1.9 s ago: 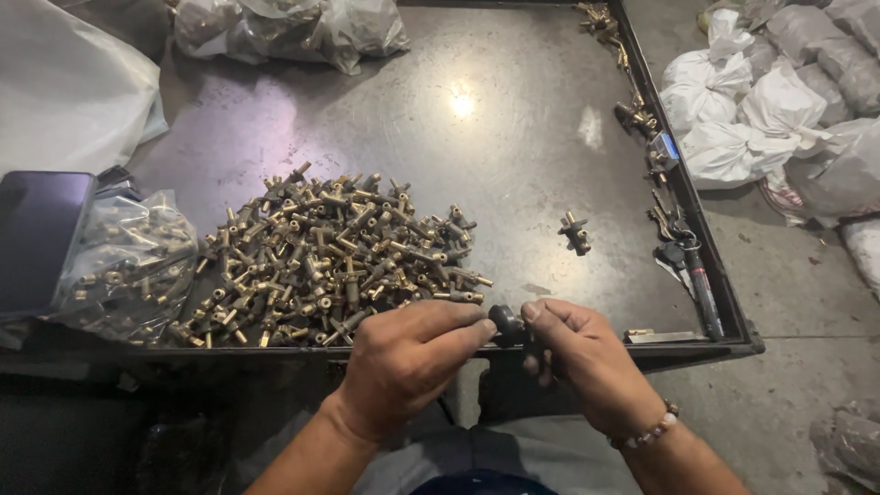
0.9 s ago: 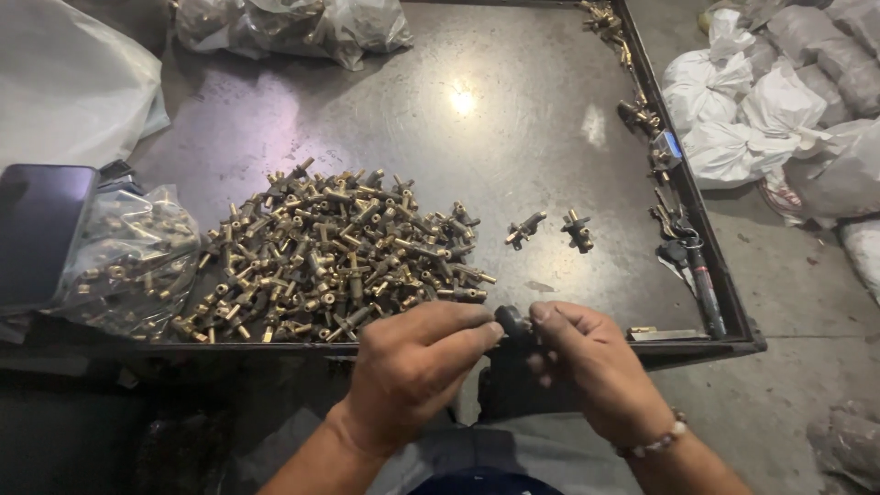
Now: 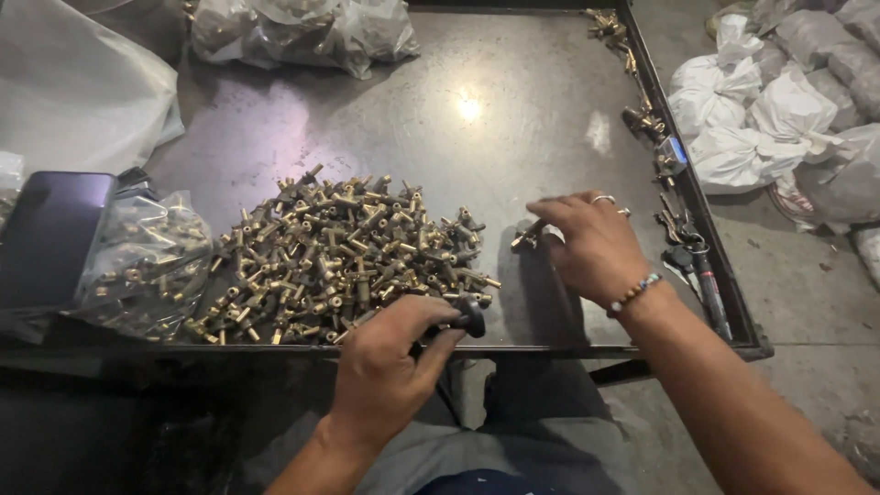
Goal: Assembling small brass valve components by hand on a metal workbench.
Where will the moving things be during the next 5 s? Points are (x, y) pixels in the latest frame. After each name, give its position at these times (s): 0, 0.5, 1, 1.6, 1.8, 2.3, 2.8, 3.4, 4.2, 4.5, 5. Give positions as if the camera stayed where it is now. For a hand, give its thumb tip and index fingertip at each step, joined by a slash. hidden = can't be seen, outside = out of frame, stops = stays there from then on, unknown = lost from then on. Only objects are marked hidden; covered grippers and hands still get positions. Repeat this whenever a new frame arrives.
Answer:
black round knob tool: (469, 319) (499, 293) (515, 315) (511, 324) (515, 331) (507, 333) (505, 324) (458, 313) (469, 282) (478, 281) (475, 318)
small brass valve: (531, 235) (535, 295) (538, 321) (533, 335) (538, 341) (529, 332) (529, 331) hidden hidden hidden hidden
small brass valve: hidden hidden (470, 174) (470, 174) (470, 174) (470, 174) (470, 174) (470, 174) (515, 262) (511, 287) (502, 316)
left hand: (460, 331)/(454, 313) (486, 306)/(481, 288) (500, 327)/(500, 305) (492, 331)/(495, 311) (492, 345)/(500, 324) (487, 340)/(491, 314) (487, 333)/(490, 311) (449, 329)/(445, 311) (457, 297)/(454, 273) (466, 296)/(465, 270) (457, 321)/(460, 308)
right hand: (545, 236)/(532, 197) (550, 307)/(545, 291) (546, 336)/(539, 316) (546, 326)/(534, 318) (549, 332)/(534, 329) (544, 347)/(537, 332) (539, 330)/(529, 321) (471, 186)/(483, 163) (530, 262)/(520, 254) (526, 284)/(514, 285) (507, 326)/(500, 309)

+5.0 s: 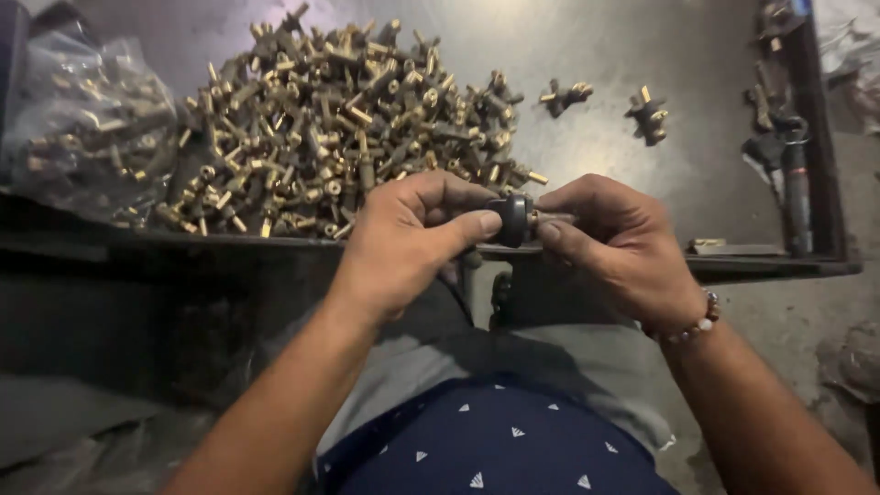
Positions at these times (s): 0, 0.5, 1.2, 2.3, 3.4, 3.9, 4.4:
black round knob tool: (512, 220) (512, 206) (482, 174) (537, 169) (526, 180) (488, 179) (492, 190)
small brass valve: (564, 96) (564, 96) (564, 96) (565, 181) (572, 185) hidden hidden
small brass valve: hidden hidden (607, 90) (607, 90) (607, 90) (614, 104) (564, 136)
left hand: (489, 222)/(493, 207) (487, 224)/(496, 204) (468, 198)/(460, 170) (516, 188)/(523, 156) (503, 202)/(506, 181) (468, 198)/(465, 175) (474, 207)/(473, 180)
right hand: (549, 232)/(542, 211) (553, 193)/(549, 222) (606, 108)/(625, 64) (584, 169)/(566, 171) (589, 163)/(566, 191) (609, 122)/(615, 95) (564, 135)/(590, 120)

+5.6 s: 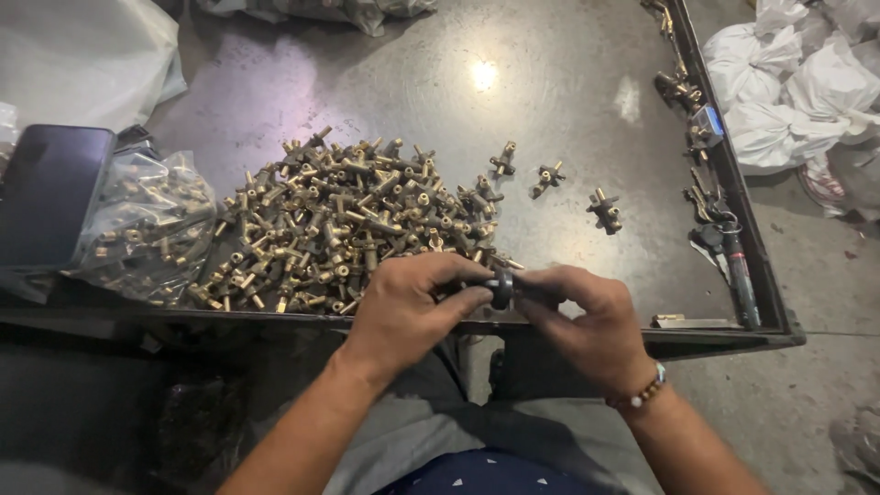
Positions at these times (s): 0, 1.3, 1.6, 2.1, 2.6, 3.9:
black round knob tool: (502, 289) (467, 258) (465, 258) (502, 261) (520, 284) (490, 281)
small brass valve: (547, 179) (547, 179) (547, 179) (547, 179) (547, 179) (536, 221)
small brass valve: (503, 159) (498, 161) (525, 190) (539, 265) (544, 292) hidden
left hand: (486, 297)/(486, 278) (455, 270)/(450, 251) (455, 271)/(447, 251) (488, 275)/(485, 252) (501, 294)/(504, 270) (479, 296)/(474, 280)
right hand: (523, 304)/(523, 280) (521, 173)/(495, 154) (542, 186)/(537, 183) (558, 263)/(543, 260) (547, 286)/(533, 283) (554, 221)/(524, 208)

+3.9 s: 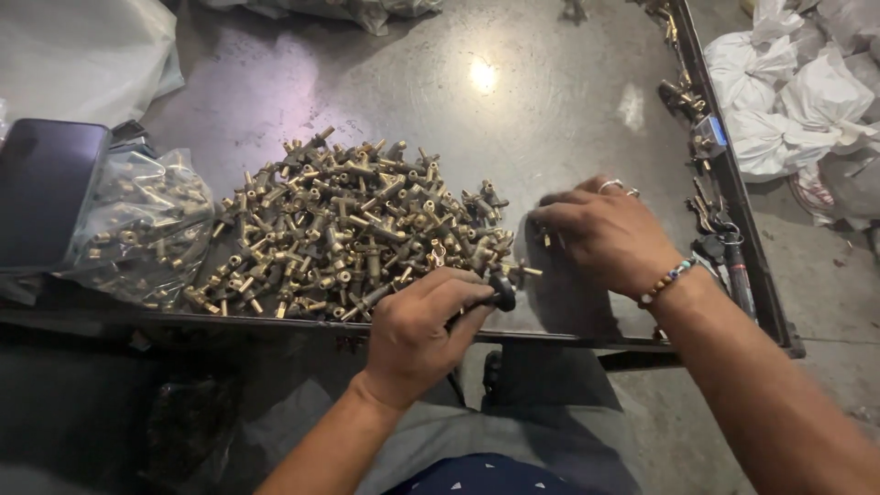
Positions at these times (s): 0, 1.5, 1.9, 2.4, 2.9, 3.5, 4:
black round knob tool: (502, 292) (536, 303) (516, 285) (520, 287) (517, 280) (521, 295) (538, 292)
small brass valve: (543, 228) (559, 309) (552, 266) hidden hidden hidden hidden
small brass valve: (573, 10) (573, 10) (573, 10) (552, 225) (556, 272) (545, 297) (558, 303)
left hand: (490, 307)/(486, 290) (518, 314)/(521, 287) (498, 300)/(498, 281) (503, 303)/(500, 286) (501, 295)/(499, 275) (502, 302)/(507, 287) (521, 305)/(524, 284)
right hand: (562, 229)/(532, 216) (566, 312)/(552, 303) (563, 260)/(554, 256) (552, 236)/(550, 217) (570, 272)/(570, 261) (556, 316)/(561, 300) (561, 293)/(557, 291)

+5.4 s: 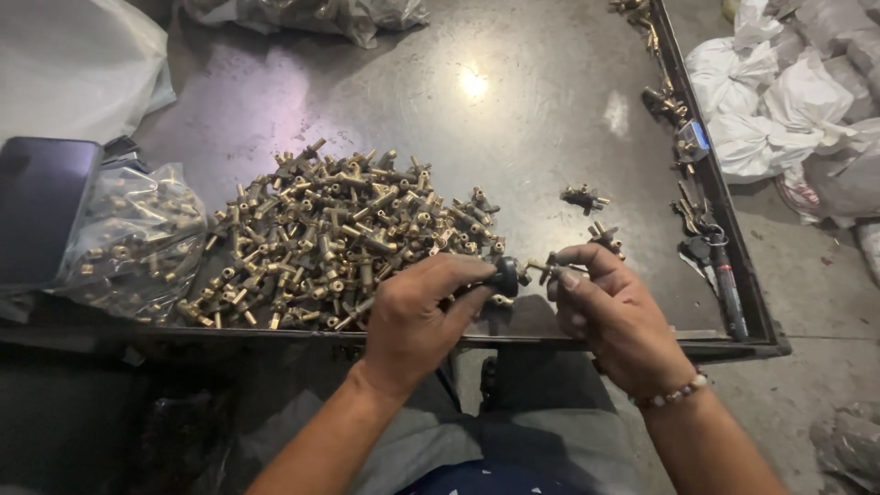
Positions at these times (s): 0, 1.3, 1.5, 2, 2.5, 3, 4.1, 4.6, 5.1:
black round knob tool: (505, 276) (520, 288) (510, 281) (496, 291) (497, 294) (525, 277) (524, 290) (500, 267) (511, 279)
small brass valve: (605, 241) (605, 241) (605, 241) (605, 241) (591, 248) (561, 288) (554, 302) (517, 211) hidden
small brass valve: (554, 274) (544, 297) (560, 275) hidden hidden hidden hidden hidden hidden
left hand: (491, 293)/(490, 269) (502, 298)/(504, 280) (486, 297)/(494, 279) (477, 309)/(481, 289) (481, 309)/(484, 292) (505, 290)/(507, 268) (506, 299)/(512, 284) (485, 287)/(483, 270) (493, 297)/(492, 279)
right hand: (570, 274)/(559, 263) (545, 281)/(537, 305) (569, 253)/(552, 275) (602, 234)/(631, 209) (596, 255)/(615, 245) (576, 272)/(559, 270) (550, 282)/(538, 294) (541, 231)/(526, 208) (572, 204)/(582, 195)

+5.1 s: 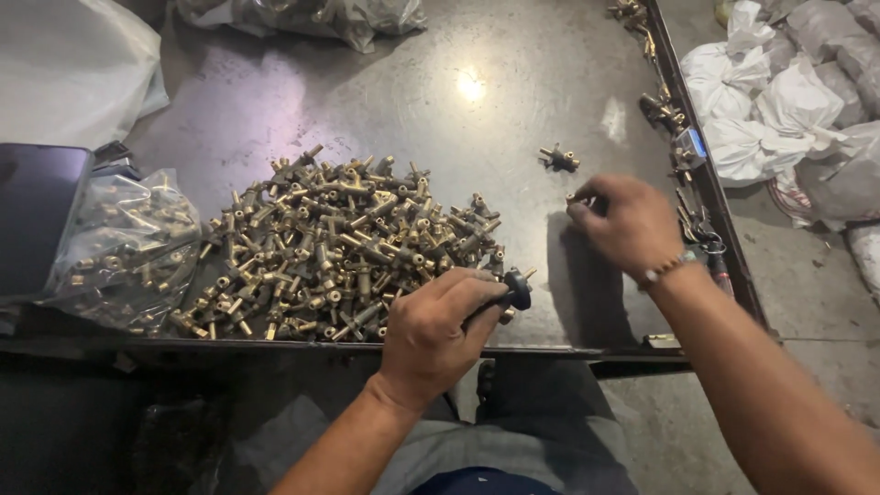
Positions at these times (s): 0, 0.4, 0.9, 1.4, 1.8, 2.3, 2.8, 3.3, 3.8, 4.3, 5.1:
black round knob tool: (517, 289) (518, 285) (521, 294) (507, 304) (528, 293) (502, 266) (515, 286) (515, 282) (521, 290) (519, 286) (528, 294)
small brass valve: (583, 203) (554, 287) (545, 292) (535, 301) (548, 299) (570, 240) hidden hidden hidden hidden hidden
small brass valve: (558, 159) (558, 159) (558, 159) (558, 159) (558, 159) (558, 159) (557, 157) (563, 238) (542, 291) (541, 290) (550, 298)
left hand: (499, 307)/(498, 288) (502, 299)/(500, 278) (503, 306)/(506, 288) (491, 305)/(494, 293) (503, 303)/(516, 290) (487, 283)/(483, 268) (496, 303)/(500, 286) (500, 293)/(496, 275) (506, 304)/(506, 282) (503, 294)/(502, 276) (511, 305)/(514, 281)
right hand: (575, 209)/(584, 200) (571, 283)/(566, 274) (560, 297)/(553, 284) (546, 318)/(547, 297) (558, 286)/(549, 281) (589, 222)/(585, 213) (563, 165)/(573, 146) (574, 240)/(568, 232) (552, 284)/(536, 286) (558, 284)/(539, 283) (549, 289)/(539, 304)

